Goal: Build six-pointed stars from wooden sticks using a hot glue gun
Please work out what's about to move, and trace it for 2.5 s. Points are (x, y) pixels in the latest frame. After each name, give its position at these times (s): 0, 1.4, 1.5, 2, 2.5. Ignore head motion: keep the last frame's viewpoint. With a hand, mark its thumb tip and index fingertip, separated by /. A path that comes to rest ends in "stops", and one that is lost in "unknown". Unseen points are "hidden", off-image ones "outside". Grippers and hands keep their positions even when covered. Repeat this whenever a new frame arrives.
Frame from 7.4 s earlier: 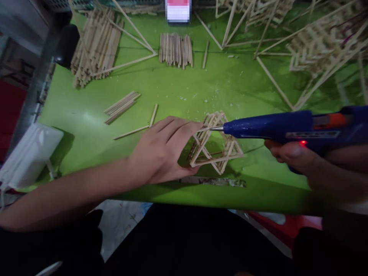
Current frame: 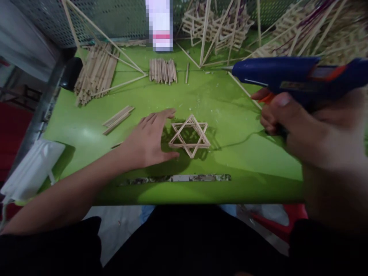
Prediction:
blue hot glue gun: (299, 81) (277, 114) stops
left hand: (179, 156)/(179, 112) (182, 149)/(182, 116) stops
right hand: (270, 98)/(262, 98) (268, 119)/(260, 129) (268, 120)/(260, 131) stops

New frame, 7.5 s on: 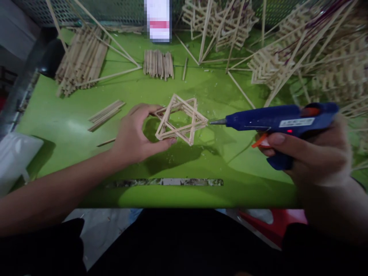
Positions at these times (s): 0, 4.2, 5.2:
six-pointed wooden stick star: (181, 120) (195, 142) (194, 139)
blue hot glue gun: (285, 125) (252, 158) (254, 157)
left hand: (174, 139)/(167, 115) (191, 164)/(185, 132) (190, 163)/(179, 127)
right hand: (256, 137)/(269, 132) (225, 176)/(228, 176) (228, 173)/(228, 169)

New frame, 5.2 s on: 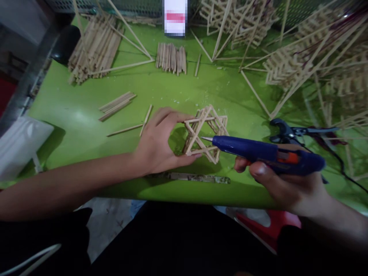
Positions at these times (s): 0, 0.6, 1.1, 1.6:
six-pointed wooden stick star: (206, 134) (203, 124) (204, 127) (205, 128)
blue hot glue gun: (270, 155) (281, 160) (281, 163) (282, 167)
left hand: (200, 158)/(193, 121) (196, 143)/(187, 116) (198, 147)/(188, 118) (199, 147)/(190, 119)

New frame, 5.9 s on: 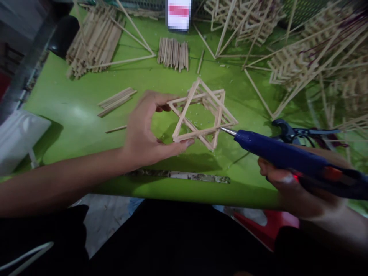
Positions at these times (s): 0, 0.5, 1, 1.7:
six-pointed wooden stick star: (201, 114) (201, 113) (191, 98) (193, 102)
blue hot glue gun: hidden hidden (318, 130) (308, 120)
left hand: (191, 143)/(185, 101) (192, 141)/(187, 100) (182, 124)/(171, 88) (182, 128)/(172, 92)

